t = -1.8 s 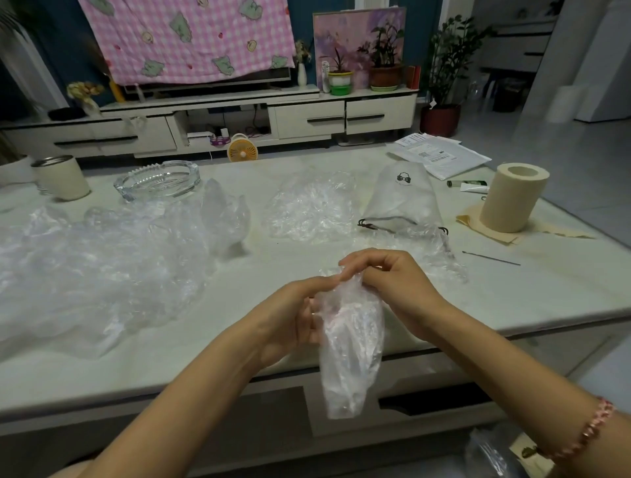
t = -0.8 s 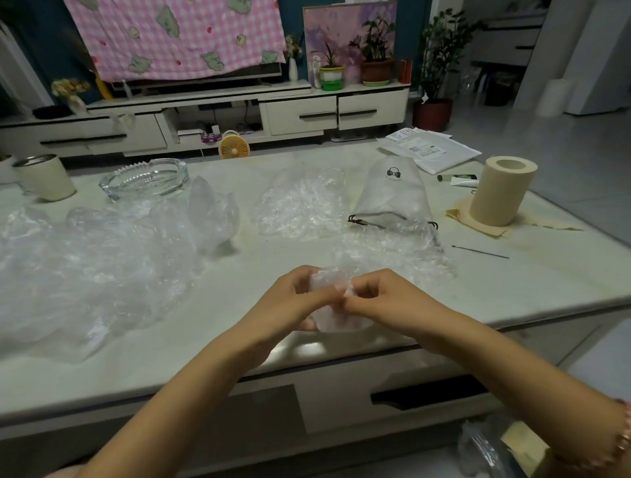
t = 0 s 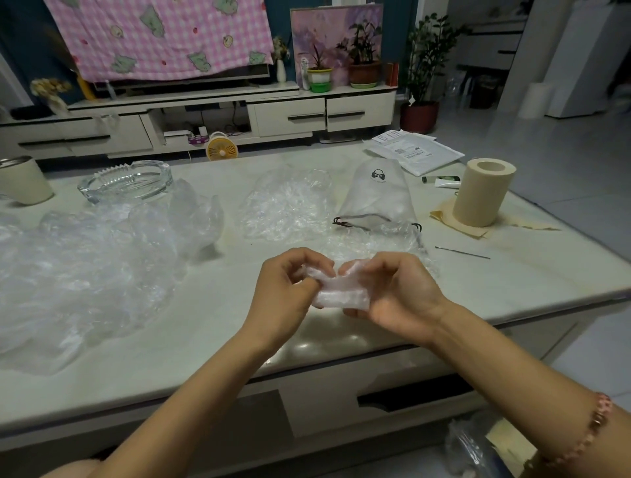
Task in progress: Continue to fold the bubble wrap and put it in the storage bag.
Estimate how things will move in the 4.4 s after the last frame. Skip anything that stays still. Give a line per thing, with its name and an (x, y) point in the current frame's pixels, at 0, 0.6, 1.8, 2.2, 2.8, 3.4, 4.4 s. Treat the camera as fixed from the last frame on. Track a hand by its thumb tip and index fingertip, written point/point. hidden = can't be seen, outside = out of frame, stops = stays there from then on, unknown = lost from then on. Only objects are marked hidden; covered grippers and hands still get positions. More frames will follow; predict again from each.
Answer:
clear plastic wrap piece: (338, 288) (361, 273) (379, 254) (386, 233) (387, 218) hidden hidden
clear plastic wrap piece: (380, 246) (380, 246) (380, 246) (380, 246) (380, 246) (380, 246) (342, 301)
frosted drawstring storage bag: (378, 198) (378, 198) (378, 198) (378, 198) (387, 186) (373, 190) (380, 197)
left hand: (310, 285)/(334, 280) (361, 256)/(358, 249) (380, 256)/(383, 262) (383, 228)/(387, 235) (367, 206)/(370, 200) (388, 233)/(395, 228) (337, 317)/(308, 264)
right hand: (352, 271)/(350, 279) (356, 289)/(350, 272) (380, 246)/(382, 249) (388, 232)/(404, 220) (389, 210)/(397, 210) (401, 209)/(390, 191) (344, 288)/(339, 254)

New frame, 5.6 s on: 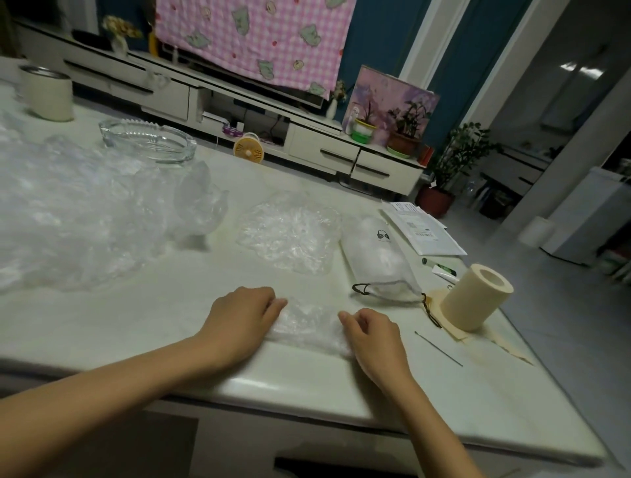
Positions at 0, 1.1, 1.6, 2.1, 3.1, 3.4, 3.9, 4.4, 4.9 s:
clear plastic wrap piece: (309, 326) (318, 397) (303, 364) (298, 374) (306, 334) (306, 324) (317, 327) (320, 352) (317, 327)
left hand: (285, 290)/(267, 310) (303, 308)/(290, 310) (302, 312)/(302, 315) (308, 327)/(311, 335) (323, 306)/(317, 319) (300, 315)/(302, 314) (310, 314)/(317, 308) (309, 337)/(315, 353) (299, 318)/(311, 315)
right hand: (343, 309)/(353, 337) (279, 346)/(284, 353) (304, 309)/(296, 304) (324, 323)/(302, 314) (301, 332)/(301, 356) (303, 334)/(324, 320) (319, 333)/(314, 315) (316, 365)/(301, 337) (334, 357)/(325, 327)

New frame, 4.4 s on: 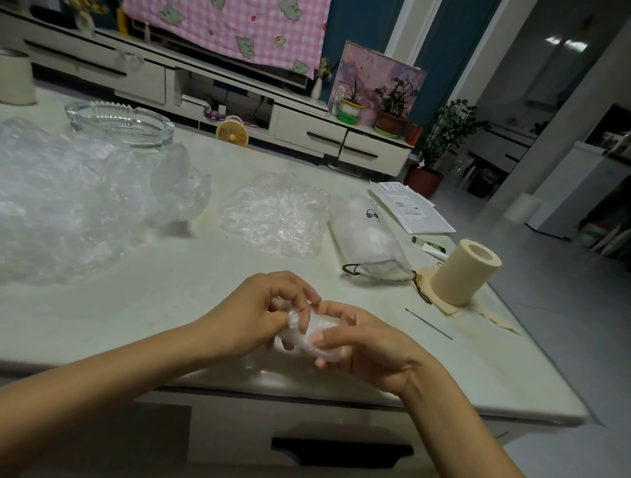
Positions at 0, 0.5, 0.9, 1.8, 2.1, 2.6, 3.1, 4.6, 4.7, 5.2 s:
clear plastic wrap piece: (312, 333) (308, 309) (312, 319) (332, 318) (340, 307) (362, 293) (376, 290) hidden hidden hidden
frosted drawstring storage bag: (369, 240) (369, 240) (369, 240) (369, 240) (369, 240) (369, 240) (369, 240) (375, 250) (377, 247) (379, 231)
left hand: (300, 319)/(306, 335) (290, 301)/(302, 297) (302, 303)/(319, 301) (325, 294)/(336, 295) (338, 275)/(350, 303) (369, 300)/(373, 298) (372, 294)/(378, 300) (375, 300)/(389, 274) (360, 285)/(369, 269) (285, 237)/(284, 238)
right hand: (309, 346)/(292, 320) (327, 338)/(317, 309) (305, 314)/(299, 322) (326, 319)/(315, 320) (339, 305)/(326, 298) (366, 288)/(345, 283) (383, 294)/(394, 289) (372, 277)/(374, 259) (365, 279)/(366, 260) (360, 243)/(367, 219)

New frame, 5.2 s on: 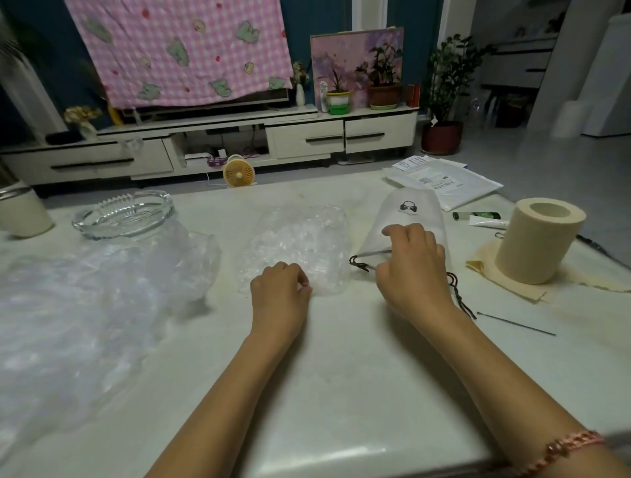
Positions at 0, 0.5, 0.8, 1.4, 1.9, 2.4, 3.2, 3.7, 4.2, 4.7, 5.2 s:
clear plastic wrap piece: (294, 250) (304, 278) (306, 352) (326, 348) (332, 397) (333, 406) (306, 383) (318, 377) outside (315, 430) (309, 463)
left hand: (303, 277)/(303, 277) (326, 319)/(319, 328) (266, 312)/(275, 332) (309, 432)/(326, 417) (342, 409)/(318, 337) outside/(333, 457) (260, 376)/(254, 385) (268, 379)/(236, 406) (281, 455)/(274, 412) (278, 382)/(286, 380) (266, 365)/(311, 393)
right hand: (389, 255)/(387, 223) (346, 336)/(336, 282) (337, 319)/(354, 326) (385, 332)/(376, 345) (325, 375)/(317, 328) (359, 361)/(348, 349) (317, 341)/(346, 355) (364, 307)/(372, 308) outside/(263, 467) (279, 401)/(282, 397) (319, 397)/(278, 429)

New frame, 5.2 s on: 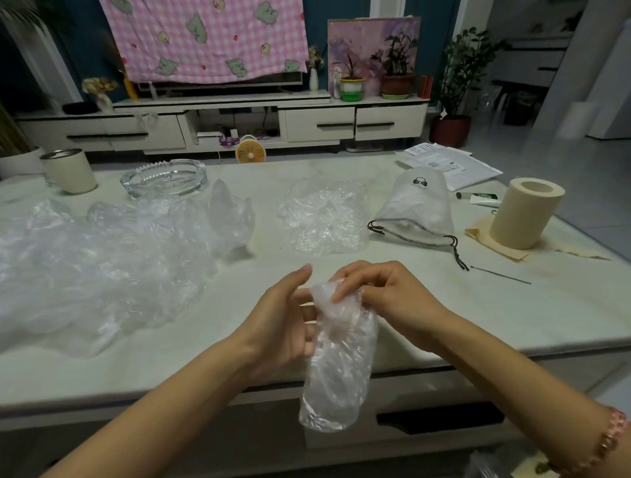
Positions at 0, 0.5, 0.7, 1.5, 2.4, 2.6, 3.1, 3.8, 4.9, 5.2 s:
clear plastic wrap piece: (339, 355) (315, 332) (319, 313) (348, 297) (369, 306) (372, 300) (367, 300) (386, 266) (439, 232) hidden
frosted drawstring storage bag: (416, 209) (416, 209) (416, 209) (416, 209) (416, 209) (416, 209) (416, 209) (416, 209) (437, 207) (425, 212)
left hand: (318, 274)/(347, 299) (324, 288)/(332, 294) (317, 290)/(324, 294) (341, 291)/(346, 279) (358, 293)/(374, 300) (370, 286)/(372, 298) (358, 287)/(369, 279) (388, 276)/(390, 279) (429, 240)/(433, 221) (440, 251)/(450, 233)
right hand: (354, 301)/(334, 304) (334, 342)/(303, 298) (328, 325)/(315, 320) (349, 301)/(346, 276) (376, 318)/(367, 291) (380, 309)/(368, 285) (373, 320)/(371, 310) (394, 261)/(387, 261) (442, 235)/(449, 234) (456, 224)/(455, 212)

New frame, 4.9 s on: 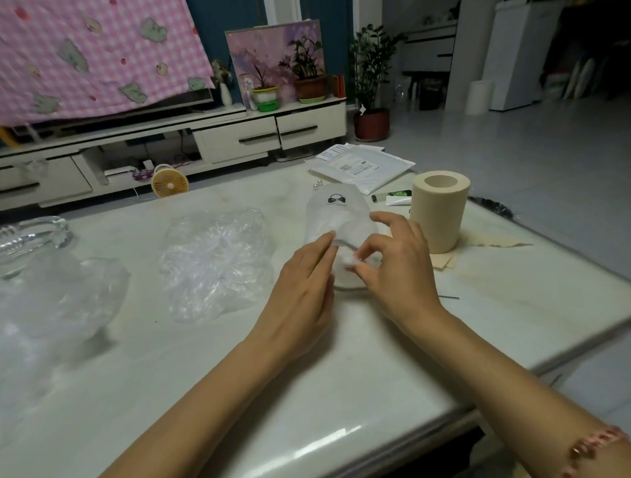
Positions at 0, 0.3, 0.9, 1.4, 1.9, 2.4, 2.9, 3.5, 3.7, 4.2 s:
clear plastic wrap piece: (217, 262) (217, 262) (221, 263) (231, 329) (221, 412) (247, 415) (247, 412) (231, 421) (223, 409) (235, 352)
frosted drawstring storage bag: (339, 227) (326, 236) (320, 220) (325, 227) stops
left hand: (331, 276)/(335, 248) (346, 288)/(356, 259) (220, 313)/(221, 317) (160, 381)/(170, 401) (117, 403)/(152, 388) outside/(189, 372) (188, 465)/(202, 348) outside/(206, 474) outside/(192, 455) (127, 365)/(122, 429)
right hand: (350, 262)/(355, 260) (360, 247)/(357, 232) (319, 256)/(313, 222) (319, 286)/(297, 272) (197, 422)/(201, 366) (254, 372)/(250, 345) (223, 384)/(217, 343) outside/(245, 450) (256, 417)/(266, 427) (263, 311)/(287, 345)

